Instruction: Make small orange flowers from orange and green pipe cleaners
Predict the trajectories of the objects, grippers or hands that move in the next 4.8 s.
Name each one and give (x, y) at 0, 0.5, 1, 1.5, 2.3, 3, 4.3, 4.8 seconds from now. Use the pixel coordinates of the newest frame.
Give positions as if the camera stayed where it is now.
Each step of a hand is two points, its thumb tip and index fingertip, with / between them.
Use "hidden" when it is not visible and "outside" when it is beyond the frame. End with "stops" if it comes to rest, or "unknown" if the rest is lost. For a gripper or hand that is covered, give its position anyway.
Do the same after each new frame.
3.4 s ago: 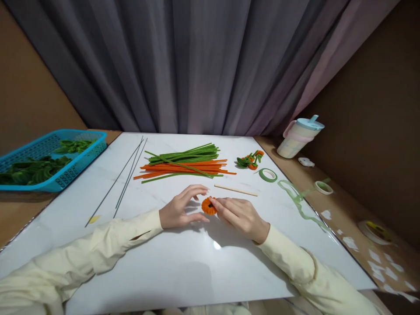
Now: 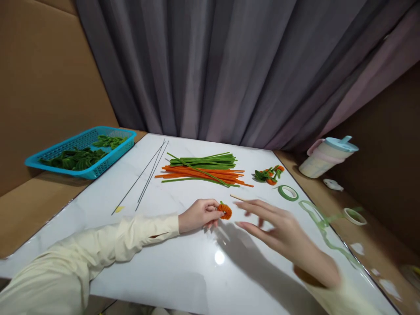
orange pipe cleaner flower with green stem: (224, 211) (226, 221) (228, 219) (227, 220) (225, 207) (223, 209) (228, 207) (227, 212)
left hand: (227, 213)/(222, 216) (228, 219)/(225, 223) (229, 216)/(222, 224) (228, 216)/(217, 225) (227, 209)/(221, 211) (225, 207)/(220, 203) (221, 212)/(223, 206) (219, 216)/(221, 214)
right hand: (238, 221)/(230, 206) (222, 231)/(216, 208) (224, 224)/(220, 210) (218, 231)/(216, 198) (226, 218)/(223, 198) (234, 210)/(229, 207) (243, 208)/(236, 212) (243, 213)/(233, 216)

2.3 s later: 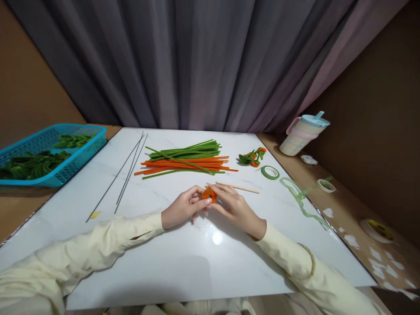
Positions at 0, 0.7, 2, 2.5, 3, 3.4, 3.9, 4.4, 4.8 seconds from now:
orange pipe cleaner flower with green stem: (209, 195) (207, 198) (212, 194) (212, 199) (213, 200) (208, 199) (209, 199) (217, 208) (225, 203)
left hand: (211, 197)/(206, 199) (208, 195)/(204, 192) (205, 200)/(207, 194) (204, 204)/(207, 203) (205, 205)/(208, 202) (210, 199)/(209, 196) (208, 199)/(208, 190) (215, 205)/(210, 194) (210, 211)/(216, 204)
right hand: (210, 206)/(205, 187) (218, 196)/(212, 194) (227, 194)/(219, 199) (226, 198)/(217, 203) (220, 203)/(218, 205) (220, 196)/(213, 193) (216, 198)/(207, 195) (203, 219)/(203, 182) (209, 205)/(205, 187)

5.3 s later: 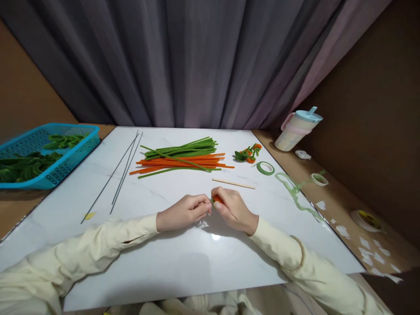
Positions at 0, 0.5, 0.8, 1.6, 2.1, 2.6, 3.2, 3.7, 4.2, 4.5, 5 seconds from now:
orange pipe cleaner flower with green stem: (216, 200) (215, 208) (216, 205) (210, 198) (210, 194) (207, 195) (209, 201) (209, 205) (208, 207) (209, 195) (206, 198)
left hand: (213, 205)/(206, 215) (217, 212)/(211, 223) (215, 206)/(212, 217) (216, 202)/(209, 213) (207, 190)/(206, 188) (205, 192)/(205, 193) (202, 201)/(205, 198) (203, 202)/(207, 202) (206, 203)/(207, 202) (207, 194)/(207, 203) (207, 202)/(206, 211)
right hand: (214, 204)/(212, 203) (214, 195)/(215, 207) (220, 196)/(211, 197) (220, 200)/(216, 193) (215, 194)/(214, 191) (214, 195)/(210, 192) (213, 199)/(209, 190) (214, 204)/(209, 200) (211, 204)/(209, 201) (215, 194)/(213, 189) (214, 201)/(204, 193)

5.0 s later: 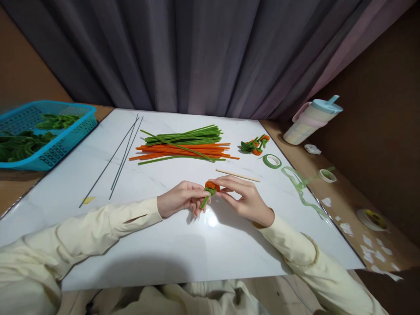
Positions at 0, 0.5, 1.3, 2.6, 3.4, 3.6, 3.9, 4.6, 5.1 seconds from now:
orange pipe cleaner flower with green stem: (211, 189) (209, 195) (207, 188) (206, 197) (208, 188) (210, 187) (210, 190) stops
left hand: (212, 193)/(210, 202) (213, 197)/(204, 206) (212, 193)/(204, 199) (207, 199)/(215, 192) (210, 183)/(212, 179) (210, 183)/(212, 177) (211, 184)/(210, 183) (210, 187)/(213, 185) (209, 197)/(210, 188)
right hand: (219, 192)/(208, 183) (217, 196)/(206, 189) (217, 191)/(214, 185) (217, 198)/(212, 198) (219, 191)/(215, 185) (218, 190)/(215, 189) (216, 188)/(217, 193) stops

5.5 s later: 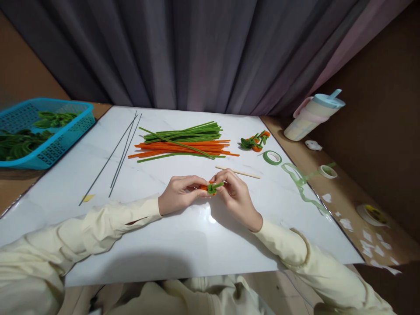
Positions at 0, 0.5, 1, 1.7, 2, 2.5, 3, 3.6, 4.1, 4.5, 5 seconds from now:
left hand: (209, 193)/(209, 189) (208, 197)/(210, 189) (209, 199)/(212, 190) (207, 199)/(213, 192) (211, 198)/(216, 185) (212, 193)/(214, 182) (214, 192)/(211, 186) (213, 191)/(216, 179) (211, 184)/(219, 179) (211, 184)/(224, 181) (212, 185)/(224, 182)
right hand: (216, 182)/(216, 188) (214, 203)/(214, 193) (218, 198)/(214, 199) (220, 194)/(215, 198) (221, 195)/(214, 194) (221, 202)/(216, 189) (217, 198)/(213, 189) (213, 197)/(214, 189) (214, 195)/(214, 184) (218, 192)/(216, 184) (220, 192)/(216, 186)

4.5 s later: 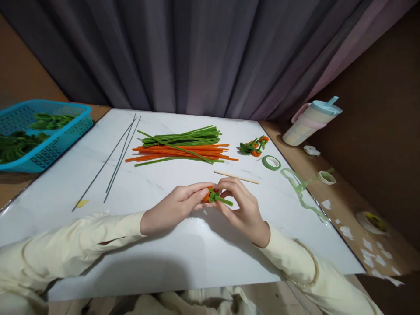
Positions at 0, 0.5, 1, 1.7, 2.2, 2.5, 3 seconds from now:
orange pipe cleaner flower with green stem: (212, 196) (212, 197) (212, 200) (208, 202) (207, 203) stops
left hand: (210, 190)/(222, 187) (210, 192)/(223, 188) (211, 194)/(223, 191) (210, 197)/(214, 196) (206, 211)/(210, 202) (207, 210)/(208, 204) (206, 211)/(206, 208)
right hand: (216, 199)/(214, 191) (218, 199)/(214, 193) (218, 201)/(213, 198) (220, 205)/(218, 210) (213, 211)/(215, 215) (217, 208)/(216, 215) (213, 208)/(213, 215)

